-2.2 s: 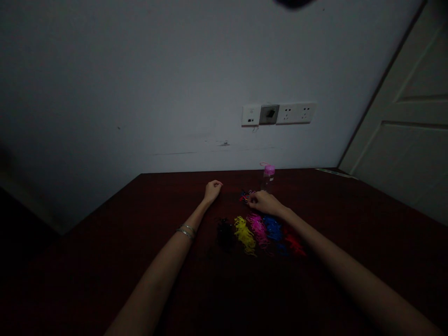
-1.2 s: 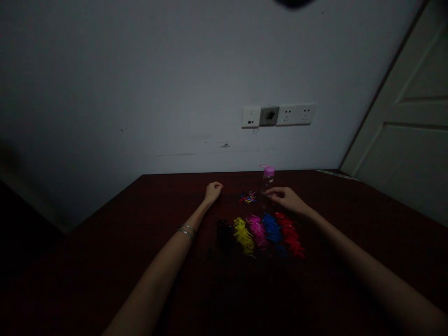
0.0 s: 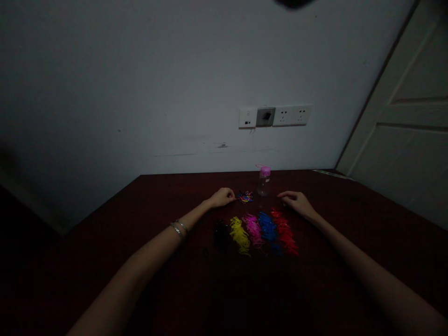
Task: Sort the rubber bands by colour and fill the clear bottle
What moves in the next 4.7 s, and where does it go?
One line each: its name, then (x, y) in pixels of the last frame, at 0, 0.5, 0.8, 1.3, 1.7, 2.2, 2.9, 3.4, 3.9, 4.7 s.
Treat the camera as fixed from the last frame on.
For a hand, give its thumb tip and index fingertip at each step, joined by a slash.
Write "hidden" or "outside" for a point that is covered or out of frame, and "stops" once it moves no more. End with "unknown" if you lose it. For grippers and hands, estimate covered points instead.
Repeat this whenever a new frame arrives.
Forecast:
red rubber band: (237, 199) (236, 195) (253, 198) (271, 206) hidden hidden hidden hidden hidden hidden
black rubber band: hidden hidden hidden hidden hidden hidden hidden (239, 197) (240, 196) (226, 211)
left hand: (234, 199)/(235, 201) (233, 194)/(235, 195) (250, 197)/(251, 198) (267, 204)/(269, 205) (234, 179)/(235, 185) (213, 180)/(215, 186) stops
right hand: (283, 199)/(278, 197) (283, 199)/(278, 198) (283, 198)/(278, 197) (283, 198)/(277, 197) (283, 198)/(277, 197) (281, 199)/(276, 199) (243, 203)/(242, 198) (241, 201)/(240, 197) (243, 199)/(241, 197) (229, 211)/(228, 208)

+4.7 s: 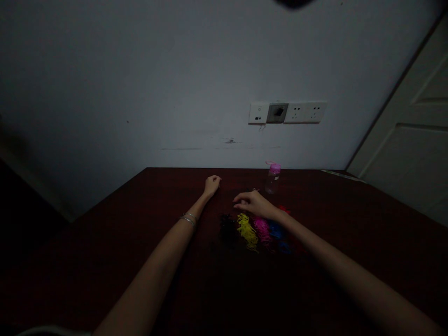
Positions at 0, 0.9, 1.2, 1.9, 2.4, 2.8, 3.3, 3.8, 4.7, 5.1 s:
red rubber band: hidden hidden hidden hidden (244, 194) (244, 193) (240, 188) (241, 190) (250, 194) (281, 206)
left hand: (219, 178)/(222, 180) (219, 179)/(222, 181) (220, 180)/(223, 181) (239, 195)/(238, 193) (241, 194)/(242, 195) (241, 193)/(241, 193) (235, 186)/(237, 187) (236, 188)/(238, 190) (247, 192)/(249, 195) (278, 203)/(280, 206)
right hand: (236, 206)/(234, 204) (264, 199)/(263, 200) (294, 193)/(293, 196) (296, 192)/(294, 198) (296, 192)/(293, 198) (296, 193)/(293, 199) stops

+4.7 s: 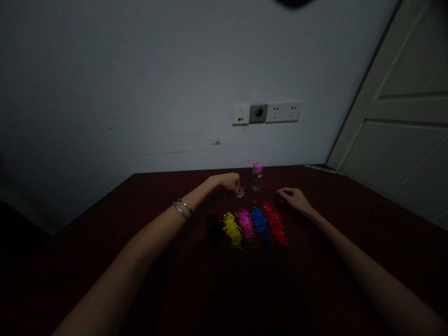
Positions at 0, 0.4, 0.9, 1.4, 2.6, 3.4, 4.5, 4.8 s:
red rubber band: (237, 193) (267, 203) hidden hidden hidden hidden hidden hidden
red rubber band: hidden hidden hidden (225, 196) (226, 197) (239, 199) hidden hidden
left hand: (234, 192)/(236, 195) (263, 201)/(266, 203) (245, 180)/(244, 186) (209, 176)/(212, 183) (211, 179)/(213, 185) (211, 179)/(213, 185) (212, 181)/(214, 186) (221, 186)/(221, 190)
right hand: (278, 192)/(276, 195) (279, 192)/(276, 194) (278, 193)/(275, 195) (278, 194)/(275, 195) (229, 199)/(228, 198) (242, 200)/(239, 201) (273, 194)/(272, 199) (272, 194)/(272, 200)

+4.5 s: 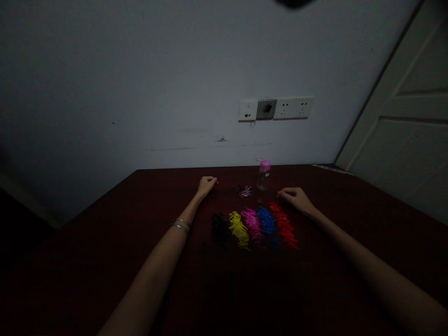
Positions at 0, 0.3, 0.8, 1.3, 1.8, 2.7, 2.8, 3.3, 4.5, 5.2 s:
yellow rubber band: hidden hidden hidden (243, 193) (240, 187) (231, 210) (231, 211) hidden hidden hidden
left hand: (216, 178)/(218, 184) (225, 184)/(225, 188) (240, 196)/(242, 193) (241, 195)/(242, 195) (235, 187)/(237, 187) (231, 209)/(231, 209) (231, 207)/(230, 207) (224, 185)/(219, 191) (213, 178)/(213, 185) (213, 179)/(213, 185)
right hand: (280, 193)/(278, 199) (279, 193)/(278, 199) (278, 194)/(278, 201) (278, 194)/(277, 201) (278, 195)/(277, 201) (278, 196)/(277, 201) (278, 196)/(276, 201) (274, 196)/(273, 200) (249, 193)/(246, 192) (248, 191)/(247, 192)

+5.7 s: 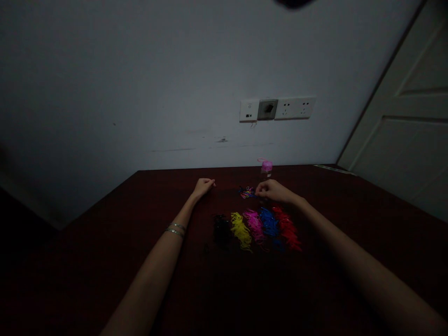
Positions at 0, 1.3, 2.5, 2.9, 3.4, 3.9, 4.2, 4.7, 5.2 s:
red rubber band: hidden (244, 195) (258, 196) (282, 205) hidden hidden hidden hidden hidden
left hand: (215, 180)/(215, 186) (240, 196)/(242, 194) (255, 197)/(255, 197) (278, 206)/(279, 205) (250, 181)/(250, 182) (220, 177)/(222, 179) stops
right hand: (257, 194)/(257, 197) (282, 194)/(281, 195) (283, 193)/(281, 194) (283, 192)/(281, 194) (282, 193)/(281, 194) (281, 193)/(279, 195) (270, 198)/(268, 201) (255, 198)/(253, 195) (257, 196)/(254, 196)

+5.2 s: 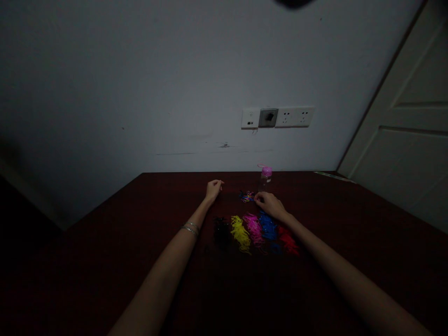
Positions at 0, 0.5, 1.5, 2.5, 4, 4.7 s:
blue rubber band: (253, 200) (256, 201) (265, 209) hidden hidden hidden
pink rubber band: hidden hidden hidden (243, 199) (249, 214) hidden
left hand: (221, 181)/(224, 184) (221, 182)/(224, 184) (225, 186)/(228, 188) (240, 200)/(242, 200) (246, 213)/(248, 215) (220, 183)/(219, 189)
right hand: (257, 201)/(255, 201) (258, 200)/(258, 202) (269, 208)/(267, 210) (287, 195)/(289, 200) (287, 194)/(288, 201) (286, 190)/(292, 199)

